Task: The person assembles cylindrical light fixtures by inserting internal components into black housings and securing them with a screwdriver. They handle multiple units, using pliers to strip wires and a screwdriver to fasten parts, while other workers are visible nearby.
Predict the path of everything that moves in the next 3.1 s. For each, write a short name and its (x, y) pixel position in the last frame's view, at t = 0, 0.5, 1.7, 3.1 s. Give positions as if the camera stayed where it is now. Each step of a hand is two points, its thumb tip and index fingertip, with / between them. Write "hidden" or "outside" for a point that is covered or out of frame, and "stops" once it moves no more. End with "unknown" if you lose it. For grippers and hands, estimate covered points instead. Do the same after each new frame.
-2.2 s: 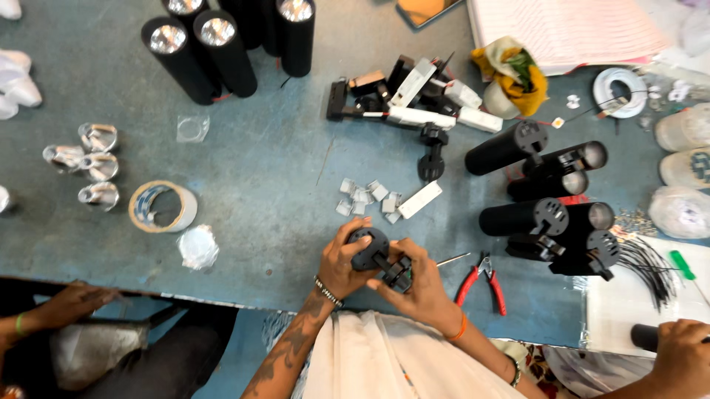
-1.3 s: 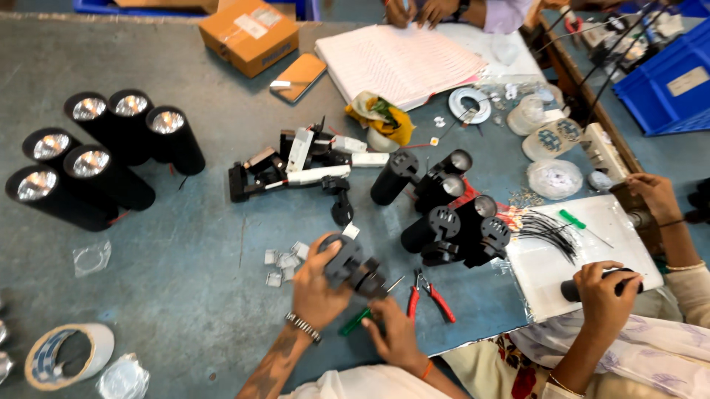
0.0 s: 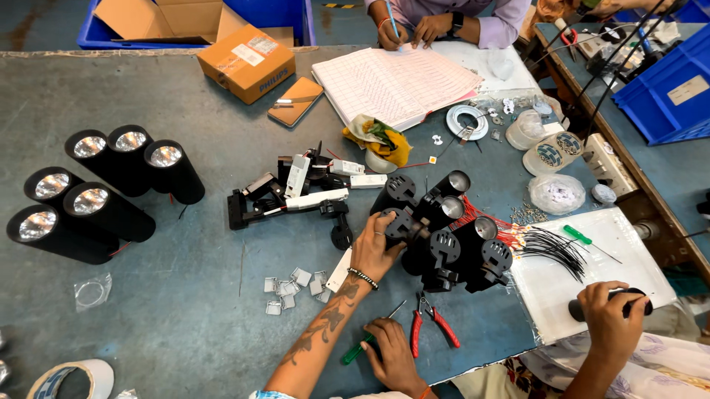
black light fixture with mounting bracket: (397, 227) (395, 223) (384, 223) (384, 223)
black cylindrical housing: (111, 213) (111, 213) (127, 202) (302, 341)
left hand: (401, 245)/(390, 214) (395, 241)/(387, 206) (142, 222)/(139, 204) outside/(240, 369)
right hand: (363, 344)/(367, 327) (365, 343)/(368, 326) (364, 337)/(368, 323) (314, 345)/(317, 297)

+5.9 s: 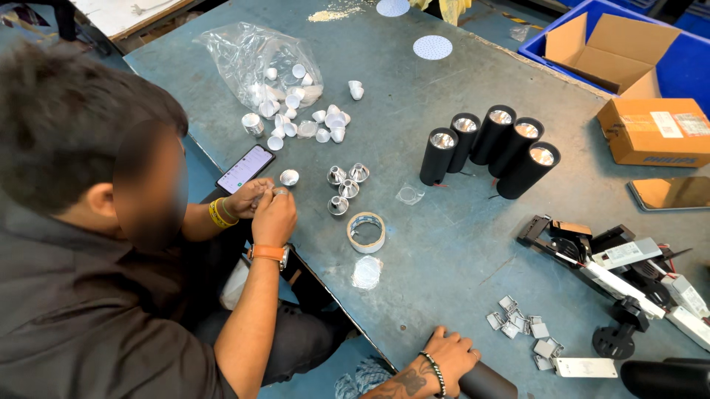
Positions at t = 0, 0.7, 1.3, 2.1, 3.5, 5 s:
black cylindrical housing: (485, 382) (512, 363) (525, 382) (528, 371) (486, 348) (457, 340)
left hand: (450, 385)/(470, 361) (484, 380)/(507, 342) (504, 392)/(532, 358) (505, 371)/(546, 354) (469, 364)/(481, 328) (516, 378)/(527, 379)

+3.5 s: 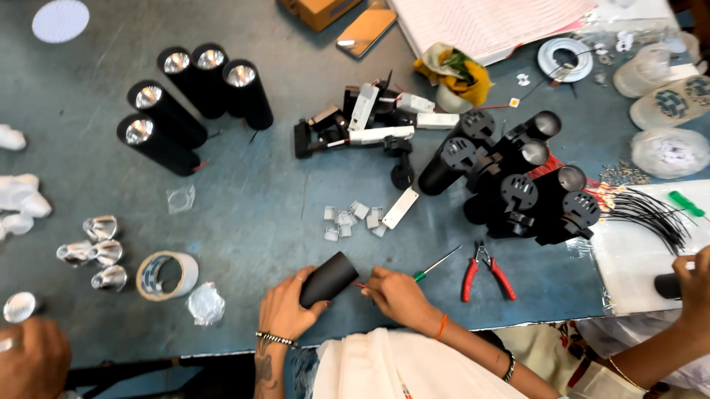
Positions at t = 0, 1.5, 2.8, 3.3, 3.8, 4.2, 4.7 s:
black cylindrical housing: (327, 279) (302, 299) (296, 299) stops
red-handled pliers: (484, 270) (484, 270) (464, 289) (393, 283) stops
left hand: (325, 305)/(312, 270) (359, 278)/(365, 272) (361, 276)/(364, 272) (354, 276)/(359, 271) stops
right hand: (365, 293)/(370, 294) (378, 276)/(374, 270) (466, 304)/(468, 269) (392, 295)/(384, 265) (391, 298)/(379, 269) stops

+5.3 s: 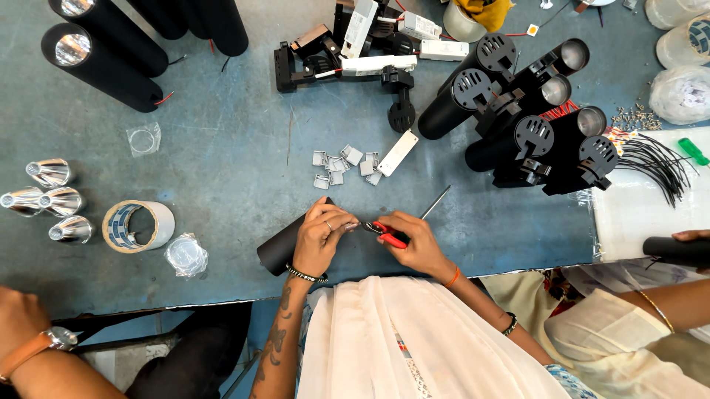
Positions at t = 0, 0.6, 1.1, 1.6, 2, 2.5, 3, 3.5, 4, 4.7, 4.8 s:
red-handled pliers: (387, 234) (459, 200) (476, 206) stops
white LED driver with black mount: (397, 153) (397, 153) (397, 153) (397, 153) (397, 153) (397, 153) (398, 125) (482, 210) (405, 256) (401, 202) (399, 200)
left hand: (350, 226)/(354, 219) (348, 220)/(350, 216) (355, 212)/(354, 210) (359, 223)/(357, 209) stops
right hand: (381, 241)/(377, 224) (442, 209)/(466, 185) (386, 217)/(385, 202) (370, 205)/(365, 206) (375, 207)/(371, 207) (404, 197)/(387, 182) (397, 142)/(402, 120) (467, 216)/(507, 196) (400, 272)/(401, 246) (387, 219)/(380, 184) (404, 223)/(405, 184)

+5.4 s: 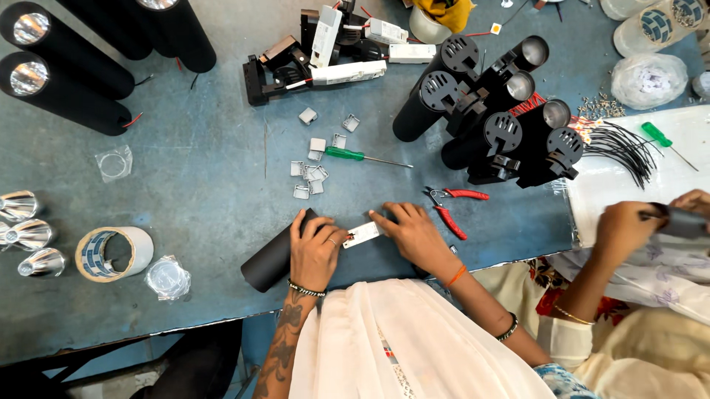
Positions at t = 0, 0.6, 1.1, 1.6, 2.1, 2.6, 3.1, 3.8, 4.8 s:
green-handled screwdriver: (364, 156) (364, 156) (350, 157) (371, 149) (384, 188) (397, 226) (398, 226) (396, 226) (367, 237)
left hand: (339, 240)/(345, 234) (346, 241)/(349, 236) (351, 242)/(351, 239) (351, 242)/(352, 239) (347, 245)/(348, 242) (347, 242)/(349, 239) (346, 245)/(351, 237) (349, 243)/(351, 239) (355, 240)/(355, 238)
right hand: (391, 232)/(372, 213) (461, 208)/(464, 189) (354, 179)/(347, 157) (374, 159)/(365, 136) (466, 190)/(452, 219) (434, 200)/(433, 227) (426, 203)/(430, 228) (422, 203)/(426, 228) (383, 221)/(397, 238)

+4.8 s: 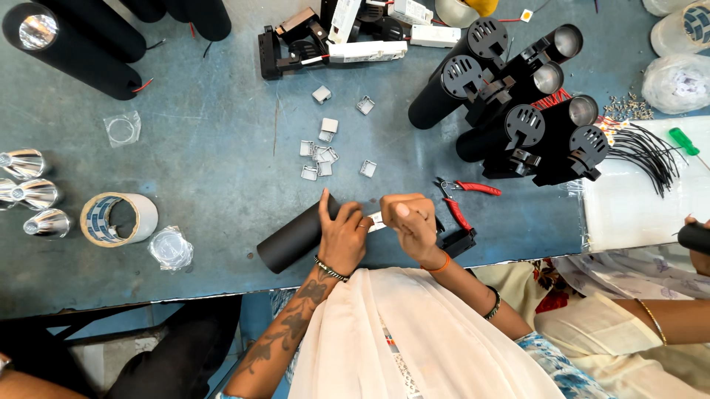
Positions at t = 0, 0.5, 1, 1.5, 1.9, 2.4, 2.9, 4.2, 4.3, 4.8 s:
green-handled screwdriver: (383, 223) (385, 221) (379, 219) (382, 216) (377, 220) (372, 217) (372, 217) (374, 237) (372, 236) (381, 229)
white LED driver with black mount: (379, 221) (379, 220) (377, 221) (379, 219) (377, 220) (373, 221) (374, 222) hidden hidden (362, 225)
left hand: (366, 225)/(367, 223) (362, 226)/(364, 223) (360, 226)/(363, 222) (359, 225)/(363, 220) (359, 225)/(363, 220) (360, 225)/(363, 221) (365, 222)/(363, 220) (363, 225)/(357, 206) stops
right hand: (402, 208)/(413, 226) (407, 210)/(417, 229) (398, 207)/(411, 228) (406, 197)/(410, 222) (397, 200)/(408, 225) (388, 202)/(406, 224) (389, 199)/(405, 222) (357, 238)/(352, 229) (357, 238)/(352, 227) (371, 231)/(368, 220)

